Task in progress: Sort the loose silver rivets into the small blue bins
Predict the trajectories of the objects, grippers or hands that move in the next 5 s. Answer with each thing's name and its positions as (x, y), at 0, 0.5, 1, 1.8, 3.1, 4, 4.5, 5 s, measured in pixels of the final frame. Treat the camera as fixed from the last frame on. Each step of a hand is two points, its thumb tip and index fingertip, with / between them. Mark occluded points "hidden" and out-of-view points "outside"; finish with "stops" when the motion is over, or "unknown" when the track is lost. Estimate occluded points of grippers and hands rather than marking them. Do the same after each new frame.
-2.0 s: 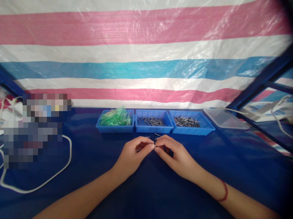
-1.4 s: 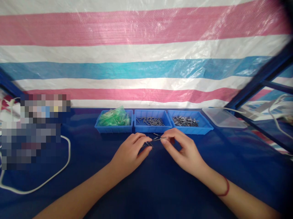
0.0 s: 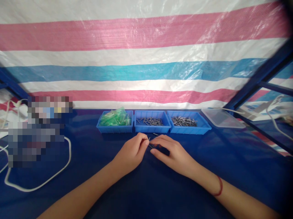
silver rivet: (149, 140) (151, 146) (152, 148) (179, 119) hidden hidden hidden hidden
silver rivet: hidden hidden hidden (141, 141) (152, 145) (153, 145) (156, 139) hidden
left hand: (147, 142)/(148, 144) (149, 144)/(152, 147) (152, 146)/(152, 149) (136, 142)/(137, 141) (151, 146)/(150, 147) (150, 145)/(151, 145) (148, 145)/(151, 142) (145, 144)/(149, 141)
right hand: (153, 152)/(149, 147) (151, 150)/(150, 154) (152, 151)/(150, 153) (181, 121)/(179, 122) (153, 150)/(152, 156) (156, 148)/(155, 151) (161, 140)/(161, 146) (186, 117)/(186, 114)

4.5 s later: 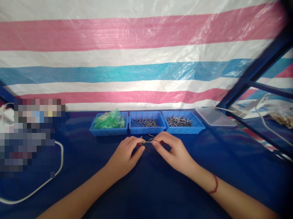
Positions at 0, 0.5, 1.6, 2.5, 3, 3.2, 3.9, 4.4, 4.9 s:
silver rivet: (147, 147) (147, 147) (149, 146) (168, 119) hidden hidden hidden hidden hidden
silver rivet: (141, 137) (141, 137) (141, 137) (139, 140) (142, 144) (145, 145) (146, 144) (146, 144) (149, 143)
silver rivet: (146, 149) (146, 149) (146, 149) (146, 149) (146, 149) (149, 156) (154, 161) (159, 166) (159, 166)
left hand: (143, 148)/(145, 144) (140, 147)/(144, 143) (148, 150)/(147, 152) (135, 142)/(135, 143) (136, 142)/(135, 145) (140, 144)/(140, 146) (143, 143)/(143, 146) stops
right hand: (155, 143)/(155, 148) (180, 117)/(180, 115) (151, 145)/(150, 149) (172, 123)/(170, 124) (165, 133)/(162, 130) (151, 151)/(147, 150) (149, 147)/(148, 151) (149, 147)/(147, 149) (152, 145)/(150, 144)

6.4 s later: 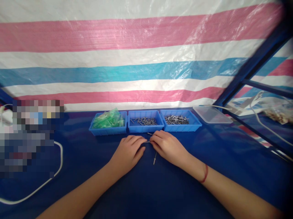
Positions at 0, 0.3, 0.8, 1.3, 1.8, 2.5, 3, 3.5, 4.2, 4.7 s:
silver rivet: (148, 142) (146, 140) (145, 143) (146, 144) (149, 143) (183, 114) hidden hidden hidden hidden
silver rivet: (155, 159) (155, 159) (155, 159) (155, 159) (155, 159) (153, 157) (148, 148) (145, 143) (144, 142) (143, 140)
left hand: (144, 148)/(147, 142) (143, 143)/(143, 140) (144, 145)/(145, 145) (143, 144)/(145, 145) (144, 146)/(145, 146) (154, 169)/(157, 164) (145, 152)/(149, 152) (143, 146)/(143, 141) (143, 146)/(142, 135) (142, 146)/(141, 134)
right hand: (152, 142)/(151, 144) (151, 143)/(149, 145) (149, 146)/(146, 148) (150, 147)/(148, 147) (152, 146)/(150, 147) (187, 113)/(187, 114) (179, 116)/(176, 118) (150, 142)/(149, 143) (150, 144)/(148, 145) (152, 141)/(150, 143)

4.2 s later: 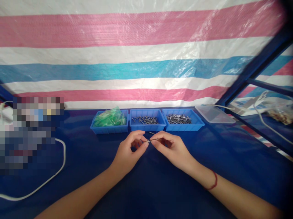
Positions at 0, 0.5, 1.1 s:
silver rivet: (149, 141) (149, 139) (171, 118)
left hand: (146, 145)/(144, 134) (145, 145)/(143, 133) (146, 148)/(149, 140)
right hand: (153, 143)/(150, 144) (155, 140)/(153, 142) (174, 121)/(172, 123)

